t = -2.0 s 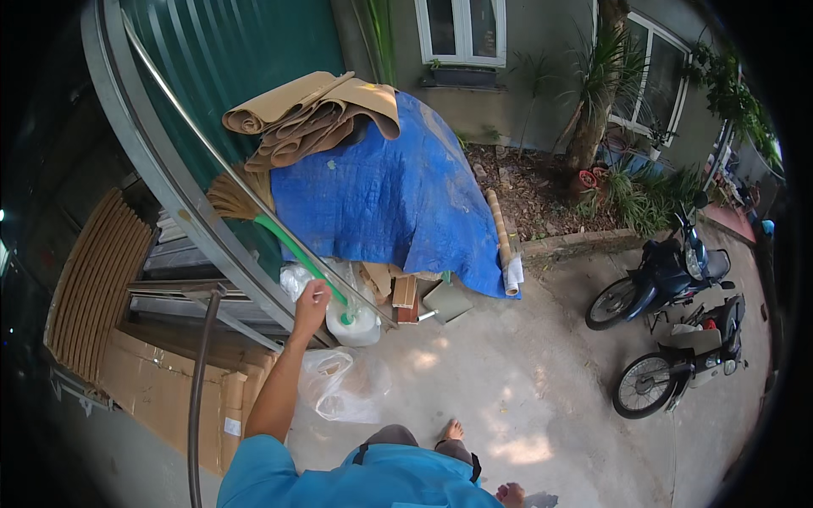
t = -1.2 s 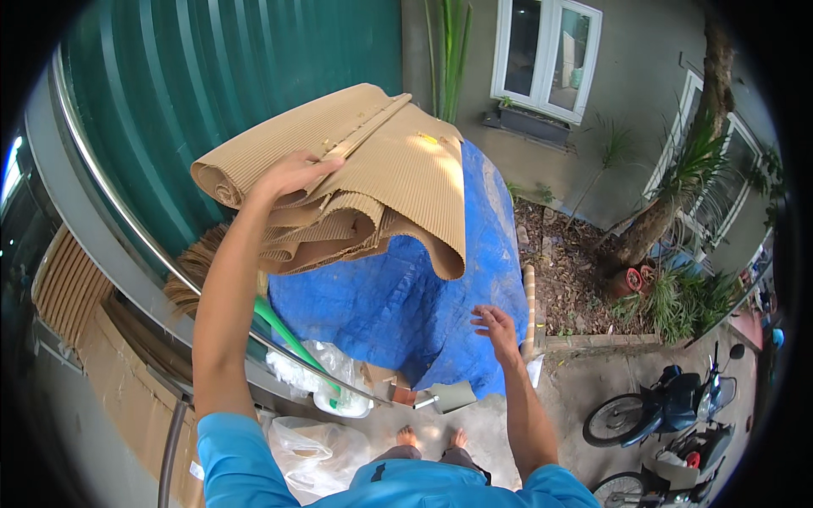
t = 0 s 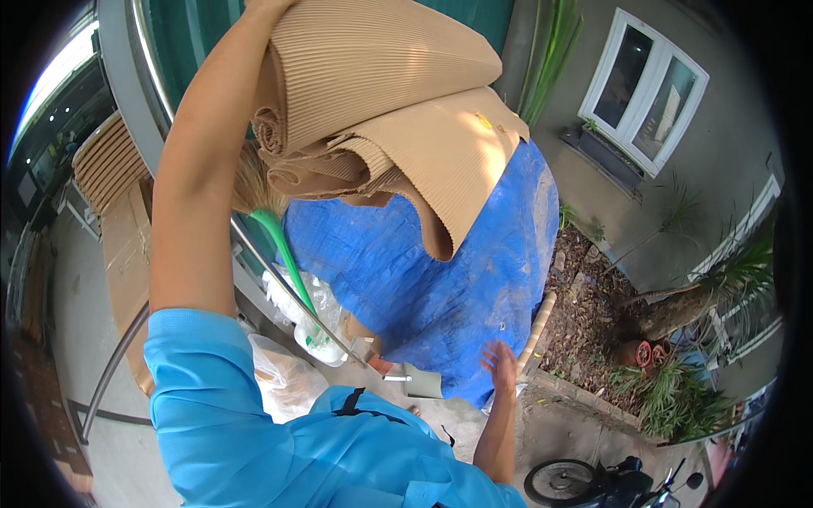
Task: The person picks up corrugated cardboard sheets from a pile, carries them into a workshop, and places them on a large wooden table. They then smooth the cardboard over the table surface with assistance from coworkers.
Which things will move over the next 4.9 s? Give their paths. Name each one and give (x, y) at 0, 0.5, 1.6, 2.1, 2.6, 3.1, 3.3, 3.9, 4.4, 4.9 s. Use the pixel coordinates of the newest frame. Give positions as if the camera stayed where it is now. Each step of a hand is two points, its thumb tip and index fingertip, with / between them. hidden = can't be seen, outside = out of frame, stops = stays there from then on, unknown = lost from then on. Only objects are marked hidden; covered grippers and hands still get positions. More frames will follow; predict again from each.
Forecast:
rolled corrugated cardboard sheet: (368, 66) (338, 98) (416, 30) (594, 238) (585, 382) (563, 403) (562, 398) (535, 394) (521, 407) (509, 431)
torn pale cardboard scrap: hidden hidden (370, 105) (372, 106) (373, 107) (372, 93) (344, 23) (338, 87) (347, 78) (349, 101)
left hand: outside (329, 112)/(322, 81) outside (601, 119)/(604, 86) (355, 122)/(325, 116) (337, 111)/(336, 105) (334, 16)/(332, 13) (344, 103)/(328, 91) (280, 101)/(277, 100) (332, 111)/(318, 123)
right hand: (502, 344)/(494, 340) (509, 164)/(495, 166) (592, 276)/(608, 266) (679, 309)/(714, 296) (575, 417)/(588, 416) (551, 435)/(560, 439) (550, 433)/(561, 435) (525, 437)/(535, 437) (510, 449)/(520, 452) (493, 466)/(502, 470)

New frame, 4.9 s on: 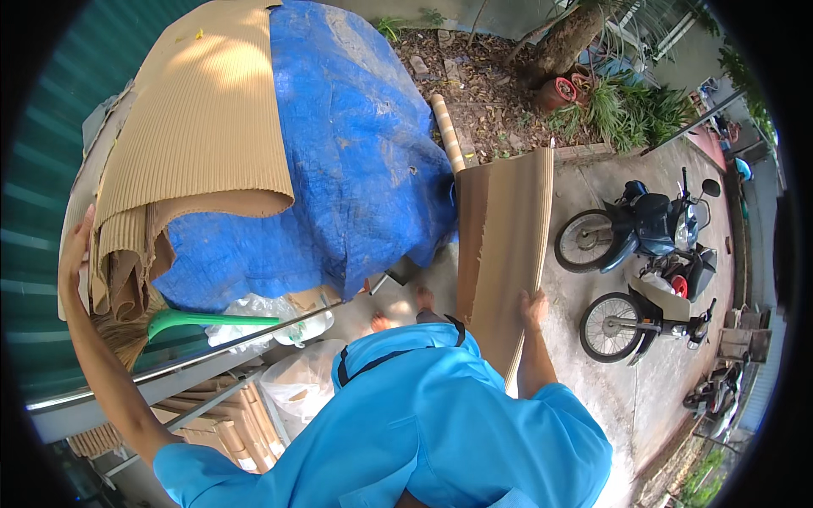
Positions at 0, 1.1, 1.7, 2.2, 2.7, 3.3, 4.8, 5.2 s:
rolled corrugated cardboard sheet: (506, 254) (543, 247) (526, 226) (546, 245) (519, 361) (575, 246) (609, 277) (660, 281)
large folded corrugated cardboard bundle: (191, 152) (300, 84) (301, 161) (436, 220) (469, 208) (459, 241) (456, 300) (495, 307)
torn pale cardboard scrap: (86, 190) (149, 275) stops
left hand: (90, 210)/(98, 224) outside (346, 167)/(339, 173) outside outside (518, 217)/(515, 220) (379, 196)/(374, 152) (401, 203)/(385, 206)
right hand: (520, 293)/(531, 289) (543, 292)/(554, 290) (542, 247)/(550, 247) (555, 275)/(561, 274) (568, 314)/(573, 314) (582, 285)/(581, 282) (572, 341)/(571, 338) (614, 347)/(615, 341)

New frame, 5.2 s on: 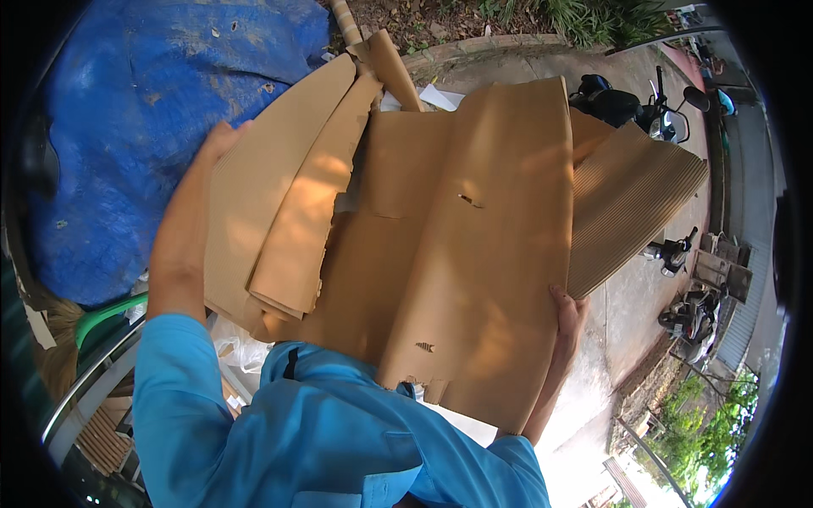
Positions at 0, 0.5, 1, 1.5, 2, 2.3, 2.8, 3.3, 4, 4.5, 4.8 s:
rolled corrugated cardboard sheet: (625, 203) (565, 158) (331, 234) (220, 275) (342, 239) (370, 261) (413, 273) (470, 267) (549, 266) (547, 264) (531, 233)
large folded corrugated cardboard bundle: (394, 229) (395, 258) (255, 384) (285, 414) (313, 388) (305, 308) (335, 291) (322, 299) (363, 271) (359, 270) (318, 302)
left hand: (253, 129)/(243, 135) (251, 196)/(260, 180) (185, 353)/(172, 321) (221, 352)/(212, 331) (286, 297)/(290, 282) (325, 318)/(324, 303) (347, 347)/(341, 333) (319, 350)/(317, 338) (383, 314)/(368, 301) (363, 313)/(358, 302) (324, 359)/(318, 344)
right hand: (555, 288)/(557, 279) (516, 232)/(512, 230) (206, 329)/(205, 317) (240, 375)/(242, 368) (307, 333)/(304, 334) (349, 330)/(339, 323) (436, 268)/(428, 261) (557, 217)/(557, 214) (633, 231)/(638, 228) (635, 246)/(640, 242) (624, 187)/(629, 187)

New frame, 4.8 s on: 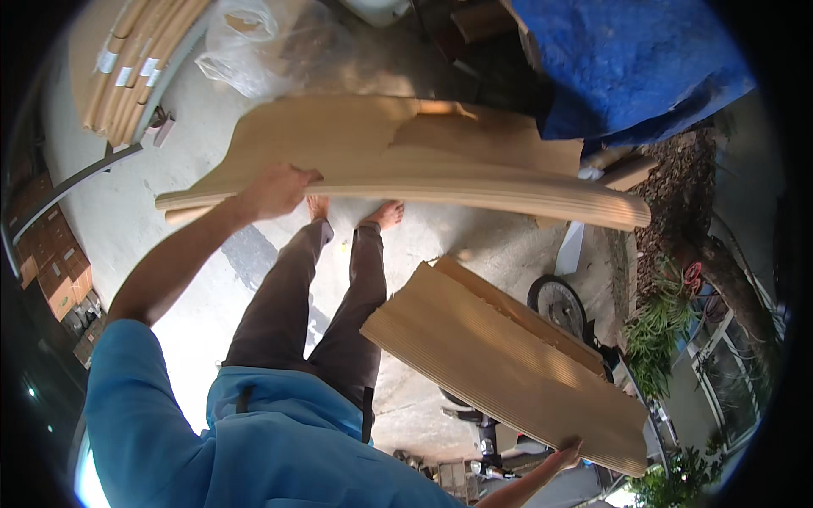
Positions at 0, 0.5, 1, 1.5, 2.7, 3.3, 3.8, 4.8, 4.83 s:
rolled corrugated cardboard sheet: (508, 362) (582, 359) outside hidden (46, 250) hidden hidden hidden hidden
large folded corrugated cardboard bundle: (400, 159) (219, 328) (153, 392) (129, 416) (66, 343) (28, 273) hidden hidden hidden
left hand: (299, 195)/(321, 176) (206, 370)/(214, 352) (156, 414)/(152, 400) (134, 452)/(126, 448) (60, 357)/(57, 352) (22, 300)/(20, 295) unknown
right hand: (583, 437)/(579, 437) (681, 440)/(681, 437) unknown

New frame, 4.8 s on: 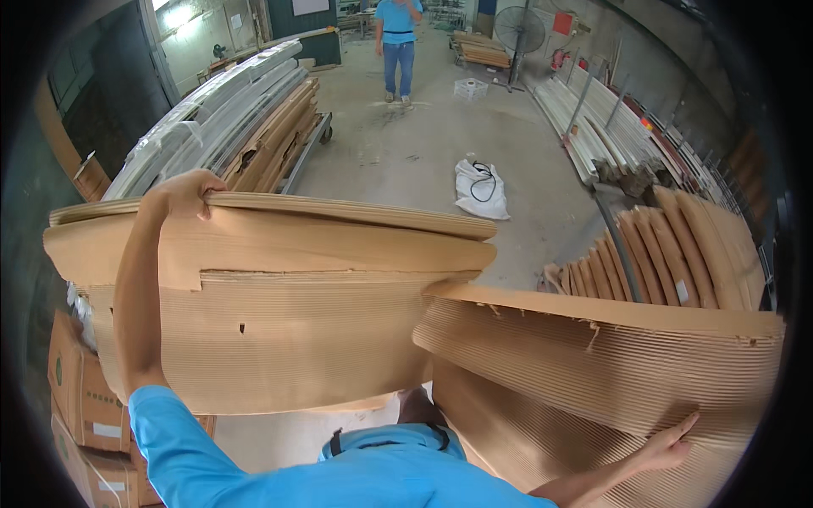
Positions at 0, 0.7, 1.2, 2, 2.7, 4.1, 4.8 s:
rolled corrugated cardboard sheet: (597, 387) (497, 98) (467, 64) (443, 34) (468, 50) (435, 92) (459, 81)
large folded corrugated cardboard bundle: (273, 301) (321, 73) (359, 33) (349, 29) (338, 70) (300, 111) (315, 59)
left hand: (202, 220)/(217, 200) (322, 41)/(334, 36) (360, 20)/(365, 19) (387, 28)/(388, 28) (342, 76)/(342, 76) (282, 124)/(280, 139) (317, 64)/(314, 65)
right hand: (700, 419)/(689, 424) (552, 70)/(565, 75) (509, 28)/(514, 28) (442, 25)/(445, 26) (464, 54)/(466, 52) (468, 70)/(469, 74) (472, 69)/(475, 74)

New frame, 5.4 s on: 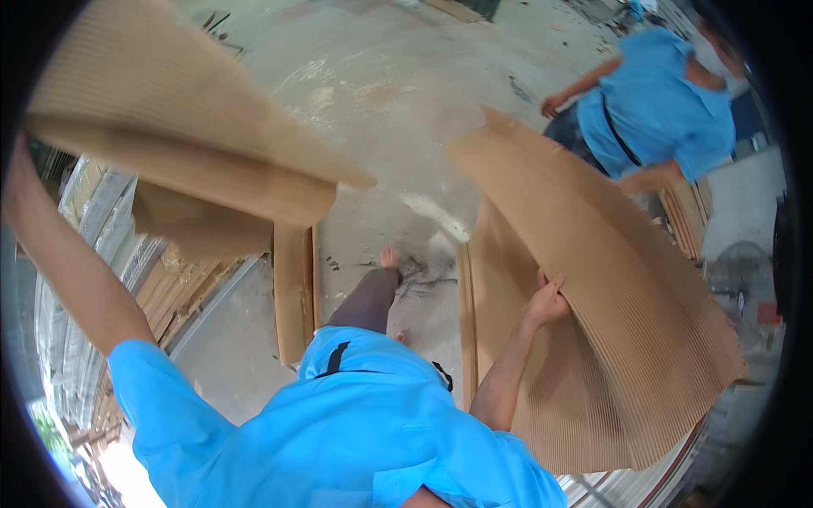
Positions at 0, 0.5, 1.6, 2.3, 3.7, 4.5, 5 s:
rolled corrugated cardboard sheet: (591, 298) (498, 87) (437, 87) outside outside outside outside
large folded corrugated cardboard bundle: (217, 108) (294, 13) (337, 209) (270, 7) outside outside outside
right hand: (564, 274)/(561, 274) (533, 92)/(532, 99) (468, 39)/(465, 44) outside outside outside outside

